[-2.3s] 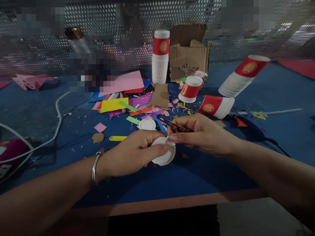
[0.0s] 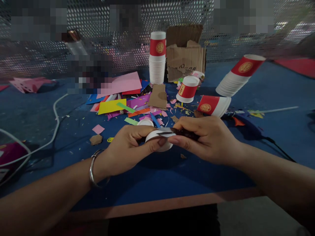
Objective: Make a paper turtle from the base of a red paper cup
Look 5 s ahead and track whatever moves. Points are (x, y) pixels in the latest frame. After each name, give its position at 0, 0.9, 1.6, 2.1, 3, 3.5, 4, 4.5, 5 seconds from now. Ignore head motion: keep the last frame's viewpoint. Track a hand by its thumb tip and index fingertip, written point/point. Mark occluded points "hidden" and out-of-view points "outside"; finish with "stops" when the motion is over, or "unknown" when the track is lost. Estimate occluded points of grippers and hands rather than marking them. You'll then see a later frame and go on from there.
white paper cup base with cardboard insert: (159, 140) (155, 139) (154, 126) (156, 130) (158, 130) (150, 118) (153, 119) (152, 121) (153, 121)
small dark-handled scissors: (176, 132) (168, 130) (176, 123) (177, 124) (179, 111) (169, 125) (167, 127) (168, 130) (169, 125)
left hand: (169, 141)/(163, 150) (169, 144)/(157, 148) (167, 132)/(154, 124) (171, 136)/(153, 125) (163, 143)/(167, 119) (156, 133)/(155, 107) (154, 133)/(157, 107) (155, 134)/(160, 109) (154, 135)/(159, 112)
right hand: (164, 140)/(182, 142) (163, 133)/(180, 141) (162, 132)/(176, 133) (159, 137)/(168, 133) (176, 113)/(176, 124) (166, 126)/(168, 135) (162, 132)/(167, 140) (161, 135)/(171, 143) (165, 127)/(176, 137)

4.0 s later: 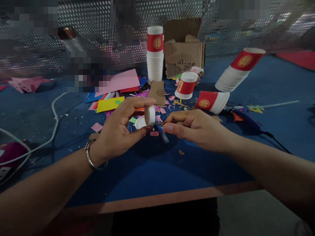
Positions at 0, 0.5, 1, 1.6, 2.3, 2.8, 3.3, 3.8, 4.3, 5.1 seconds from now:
white paper cup base with cardboard insert: (150, 115) (149, 118) (150, 118) (151, 120) (156, 140) (157, 145) (154, 141) (155, 141) (155, 145) (152, 129)
small dark-handled scissors: (164, 123) (165, 126) (165, 121) (166, 122) (173, 126) (172, 128) (172, 126) (173, 126) (172, 129) (171, 121)
left hand: (151, 130)/(154, 104) (153, 131)/(156, 105) (152, 132)/(155, 108) (153, 132)/(160, 113) (162, 129)/(163, 146) unknown
right hand: (158, 128)/(164, 137) (157, 131)/(168, 139) (161, 123)/(173, 133) (163, 124)/(179, 135) (157, 136)/(165, 133) (155, 138)/(165, 136) (155, 137)/(165, 135) (155, 137)/(163, 134) (154, 139)/(161, 136) (161, 132)/(166, 127)

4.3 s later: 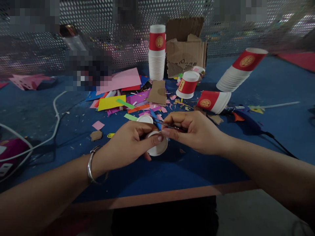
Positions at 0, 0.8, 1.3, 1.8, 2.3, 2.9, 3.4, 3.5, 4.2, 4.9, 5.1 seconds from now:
white paper cup base with cardboard insert: (157, 143) (154, 127) (157, 129) (157, 131) (157, 133) (151, 127) (122, 104) (125, 105) (131, 106) (135, 106) (136, 105)
white paper cup base: (145, 121) (145, 121) (145, 121) (145, 121) (145, 121) (145, 122) (145, 122) (145, 123) (147, 120) (154, 116) (154, 120)
small dark-handled scissors: (173, 128) (173, 119) (174, 126) (174, 130) (173, 126) (173, 108) (159, 125) (158, 128) (157, 130) (164, 129) (166, 123)
left hand: (174, 142)/(162, 146) (161, 122)/(162, 128) (159, 131)/(165, 134) (160, 135)/(156, 146) (166, 132)/(163, 141) (159, 120)/(157, 127) (124, 93)/(124, 96) (128, 96)/(128, 97) (129, 95)/(135, 94) (131, 95)/(139, 94) (130, 97)/(138, 93)
right hand: (156, 137)/(163, 134) (163, 130)/(168, 126) (162, 136)/(172, 134) (162, 138)/(176, 137) (161, 133)/(178, 137) (165, 112)/(179, 122) (156, 130)/(153, 124) (157, 131)/(150, 125) (160, 130)/(153, 127) (160, 130)/(158, 125) (160, 129)/(161, 124)

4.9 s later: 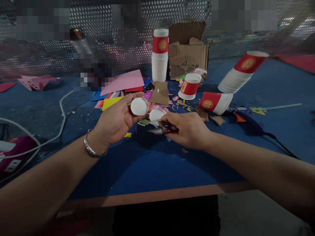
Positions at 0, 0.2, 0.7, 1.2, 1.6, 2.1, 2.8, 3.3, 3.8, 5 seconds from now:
white paper cup base with cardboard insert: (139, 106) (140, 106) (161, 122) (152, 112) (152, 114) (150, 124) (151, 122) (153, 126) stops
small dark-handled scissors: (166, 128) (168, 123) (174, 115) (172, 113) (169, 119) (168, 120) (169, 124) (170, 128) stops
left hand: (135, 95)/(143, 94) (134, 97)/(142, 94) (167, 130)/(167, 112) (162, 125)/(154, 103) (160, 122)/(154, 104) (160, 123)/(152, 127) (157, 125)/(159, 127) (162, 130)/(159, 134) (160, 133)/(157, 139) (160, 130)/(158, 137)
right hand: (163, 130)/(161, 125) (163, 129)/(163, 124) (166, 118)/(167, 117) (161, 119)/(164, 114) (156, 127)/(162, 123) (158, 128)/(164, 123) (161, 132)/(164, 127) (160, 134)/(164, 132) (161, 135)/(164, 134) (160, 133)/(168, 136)

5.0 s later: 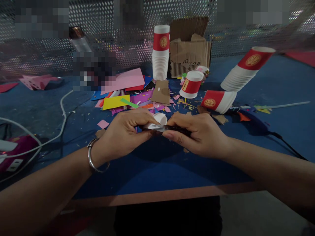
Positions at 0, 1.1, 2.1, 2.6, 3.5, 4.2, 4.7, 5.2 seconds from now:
white paper cup base with cardboard insert: (153, 127) (136, 99) (146, 111) hidden hidden hidden hidden (148, 111)
white paper cup base: (159, 120) (157, 123) (160, 115) (156, 118) (152, 115) (155, 117) (156, 137) (152, 111)
small dark-handled scissors: (171, 128) (168, 120) (175, 122) (173, 126) (177, 118) (176, 117) (176, 128) (174, 118)
left hand: (161, 130)/(159, 137) (142, 94)/(137, 100) (161, 126)/(152, 93) (164, 136)/(163, 100) (163, 124)/(161, 89) (165, 122)/(161, 109) (159, 136)/(153, 133) (157, 125)/(155, 99)
right hand: (161, 133)/(169, 136) (163, 126)/(162, 118) (170, 127)/(167, 123) (168, 131)/(163, 127) (164, 123)/(163, 118) (163, 124)/(165, 117) (163, 136)/(160, 127) (164, 126)/(163, 122)

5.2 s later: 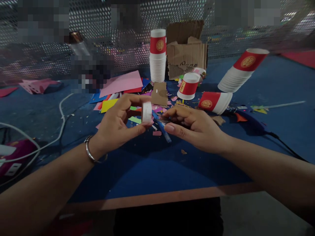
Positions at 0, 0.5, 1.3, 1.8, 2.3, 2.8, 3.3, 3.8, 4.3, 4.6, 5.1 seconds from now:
white paper cup base with cardboard insert: (145, 113) (145, 113) (146, 116) (146, 114) (148, 118) (148, 119) (144, 117) hidden hidden hidden hidden
white paper cup base: (149, 113) (150, 113) (151, 115) (150, 113) (153, 117) (153, 119) (146, 116) (155, 136) (155, 140) (157, 144) (152, 125)
small dark-handled scissors: (170, 121) (168, 124) (168, 125) (166, 125) (166, 122) (166, 122) (168, 120) (173, 124) (173, 126) (176, 125) (171, 121)
left hand: (154, 128)/(151, 102) (153, 127)/(154, 102) (155, 128)/(158, 104) (152, 127)/(154, 105) (151, 130)/(157, 111) (150, 126)/(160, 114) (151, 124)/(154, 110) (165, 130)/(156, 143) (162, 140)/(160, 143) (169, 146)/(164, 145) (159, 128)/(155, 130)
right hand: (160, 129)/(160, 125) (157, 131)/(160, 129) (158, 131)/(163, 132) (157, 134)/(163, 133) (160, 127)/(165, 132) (159, 128)/(169, 133) (160, 129)/(170, 127) (161, 132)/(164, 131) (159, 137)/(168, 136) (161, 145)/(171, 138) (162, 132)/(167, 126)

